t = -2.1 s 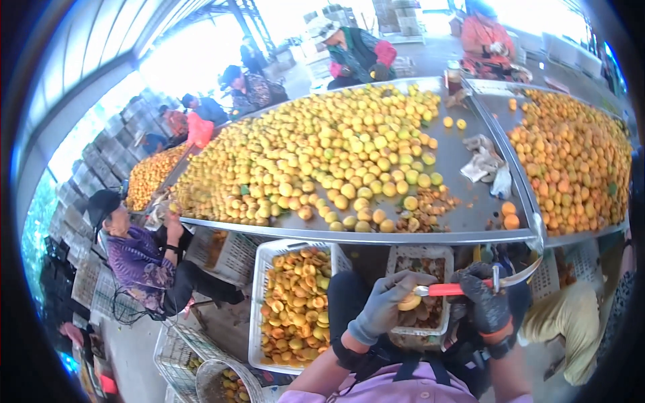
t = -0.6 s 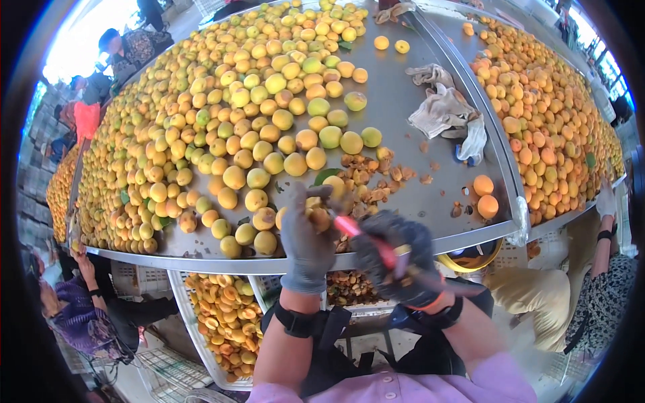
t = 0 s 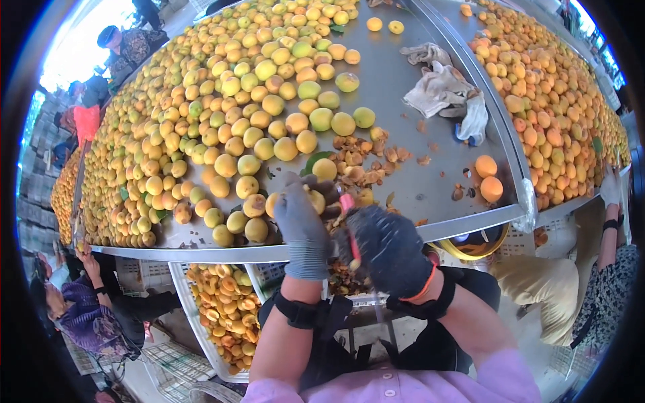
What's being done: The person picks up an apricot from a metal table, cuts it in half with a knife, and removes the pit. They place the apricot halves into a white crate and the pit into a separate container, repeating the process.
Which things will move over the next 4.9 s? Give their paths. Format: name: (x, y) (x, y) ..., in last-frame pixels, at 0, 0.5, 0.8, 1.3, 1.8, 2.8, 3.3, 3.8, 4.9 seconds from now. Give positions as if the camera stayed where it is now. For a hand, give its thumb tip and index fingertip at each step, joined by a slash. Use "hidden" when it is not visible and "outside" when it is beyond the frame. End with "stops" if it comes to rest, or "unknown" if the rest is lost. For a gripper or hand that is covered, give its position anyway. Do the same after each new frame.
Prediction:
red-handled curved knife: (354, 242) (429, 196) (419, 170) (364, 181) (348, 244) (358, 242) (345, 243) (344, 227) (303, 246)
orange-yellow apricot: (313, 201) (196, 290) hidden hidden hidden hidden hidden hidden hidden
orange apricot: (220, 186) (220, 186) (220, 186) (220, 186) (278, 250) (325, 237) (321, 238) (321, 233) (282, 225)
left hand: (287, 172)/(313, 178) (192, 267)/(202, 268) (196, 219)/(185, 206) (215, 187)/(207, 172) (269, 240)/(287, 228) (304, 224)/(327, 205) (318, 222)/(342, 220) (295, 210)/(330, 218) (272, 216)/(301, 190)
right hand: (348, 248)/(345, 224) (394, 204)/(406, 192) (405, 192)/(414, 186) (369, 202)/(375, 185) (347, 278)/(349, 255) (353, 270)/(364, 255) (339, 271)/(359, 258) (348, 262)/(360, 244) (325, 268)/(328, 249)

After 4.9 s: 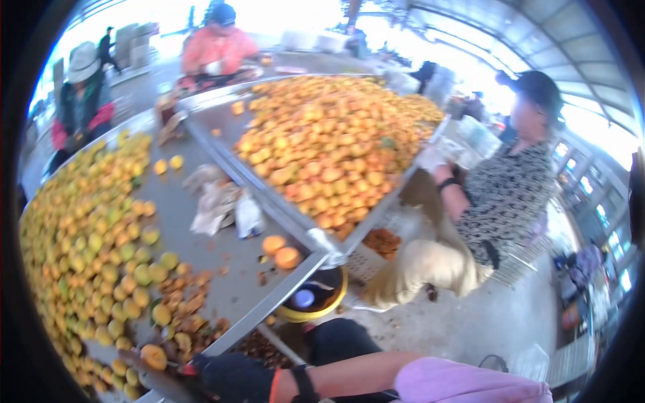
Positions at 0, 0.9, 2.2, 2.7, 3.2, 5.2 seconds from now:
red-handled curved knife: (179, 369) (191, 338) (187, 351) (195, 321) (193, 295) (249, 364)
orange apricot: (153, 357) (167, 323) (178, 344) (192, 339) (204, 330) (178, 342)
left hand: (143, 353)/(154, 329) (151, 327)/(175, 303) (176, 346)/(178, 350) (180, 342)/(171, 320) (177, 330)/(182, 314) (189, 353)/(172, 323)
right hand: (203, 377)/(198, 365) (213, 363)/(209, 347) (208, 362)/(201, 362) (200, 350)/(194, 333) (204, 320)/(199, 312) (222, 365)/(207, 338)

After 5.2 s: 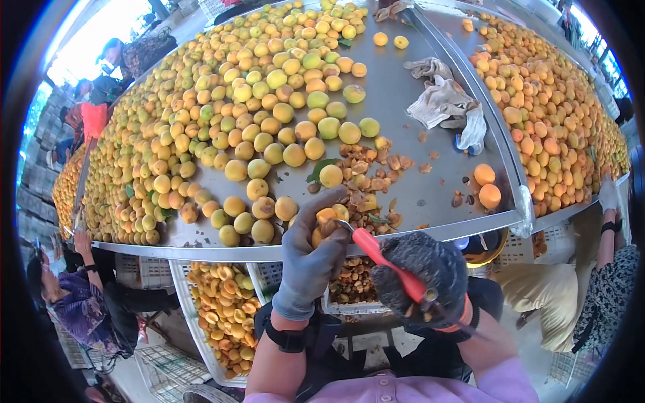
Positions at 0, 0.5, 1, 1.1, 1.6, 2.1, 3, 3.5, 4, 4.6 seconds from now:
red-handled curved knife: (418, 290) (458, 221) (421, 188) (412, 194) (394, 212) (436, 195) (375, 230) (414, 195) (413, 165) (386, 186)
orange apricot: (331, 219) (328, 240) (343, 232) (340, 216) (334, 212) (329, 208) (323, 202) (283, 223) hidden hidden
left hand: (341, 238)/(339, 196) (336, 254)/(349, 208) (372, 250)/(364, 210) (371, 242)/(357, 201) (330, 228)/(325, 188) (334, 212)/(335, 212) (321, 204)/(325, 207) (273, 208)/(288, 208) (178, 262)/(156, 250) (187, 206)/(176, 189)
right hand: (384, 275)/(391, 237) (408, 227)/(407, 218) (407, 186)/(401, 175) (401, 188)/(399, 184) (364, 199)/(368, 201) (408, 181)/(403, 186) (355, 229)/(358, 213) (379, 195)/(389, 186) (403, 179)/(403, 178) (376, 200)/(384, 188)

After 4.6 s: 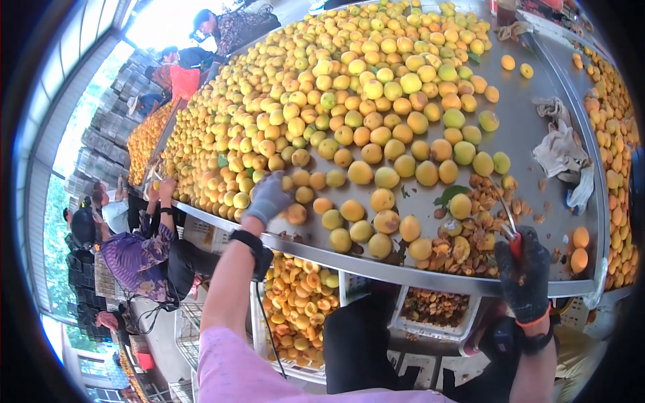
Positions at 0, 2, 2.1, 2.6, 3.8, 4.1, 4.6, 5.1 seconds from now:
red-handled curved knife: (513, 236) outside outside outside outside outside outside outside
left hand: (289, 192)/(281, 171) outside outside outside unknown
right hand: (501, 247)/(511, 237) outside outside outside outside outside outside outside

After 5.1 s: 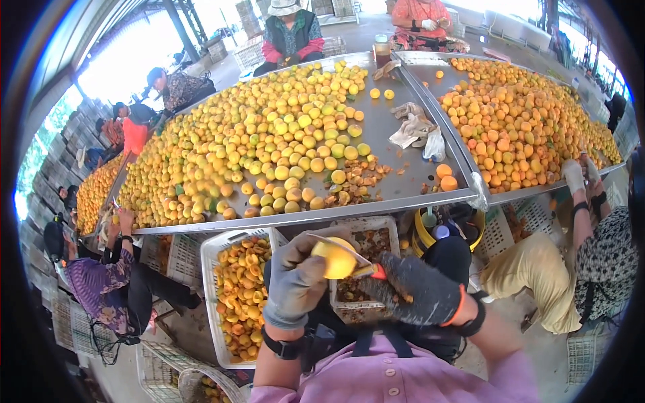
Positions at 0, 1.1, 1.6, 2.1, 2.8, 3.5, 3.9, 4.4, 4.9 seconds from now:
red-handled curved knife: (370, 266) (353, 229) (364, 181) (342, 193) (334, 182) (340, 189) (331, 190) (332, 186) (326, 186)
yellow-green apricot: (334, 258) (316, 218) (335, 175) (321, 184) (317, 174) (318, 183) (308, 180) (308, 182) (301, 183)
left hand: (317, 264)/(339, 233) (329, 213)/(325, 205) (326, 172)/(338, 166) (318, 180)/(327, 177) (302, 169)/(324, 163) (314, 171)/(322, 171) (297, 166)/(315, 164) (309, 169)/(318, 173) (292, 180)/(304, 173)
right hand: (371, 293)/(376, 270) (354, 244)/(358, 225) (373, 205)/(366, 182) (347, 206)/(354, 198) (334, 194)/(343, 194) (347, 204)/(345, 196) (333, 205)/(333, 191) (336, 201)/(336, 195) (334, 196)/(333, 192)

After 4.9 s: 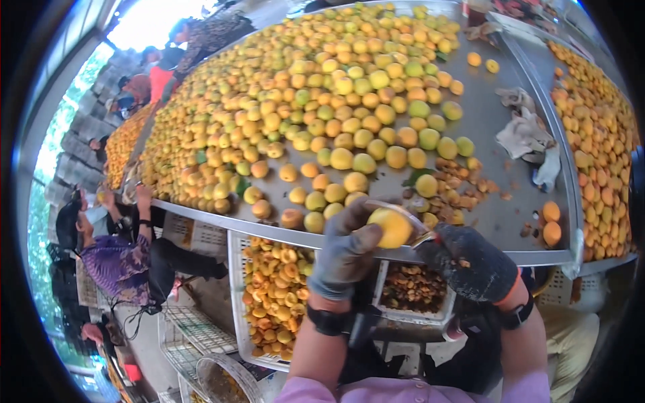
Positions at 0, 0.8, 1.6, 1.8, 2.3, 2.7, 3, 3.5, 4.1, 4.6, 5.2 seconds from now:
red-handled curved knife: (426, 234) (445, 233) (456, 228) (468, 208) (488, 203) (488, 203) hidden hidden hidden hidden hidden
yellow-green apricot: (389, 227) (411, 229) (400, 209) (373, 202) (433, 238) (443, 256) (437, 264) (401, 234) hidden hidden (316, 208)
left hand: (378, 231)/(394, 199) (415, 224)/(413, 208) (407, 201)/(415, 199) (350, 188)/(381, 178) (427, 254)/(418, 203) (450, 269)/(444, 219) (456, 270)/(458, 223) (427, 251)/(387, 192) (354, 227)/(351, 197) (348, 218)/(342, 202) (287, 193)/(319, 187)
right hand: (434, 253)/(433, 240) (445, 251)/(448, 245) (459, 241)/(462, 229) (469, 217)/(477, 210) (441, 259)/(448, 215) (447, 265)/(446, 236) (434, 286)/(440, 260) (411, 247)/(402, 227) (348, 236)/(345, 210) (344, 230)/(346, 216) (423, 186)/(437, 178)

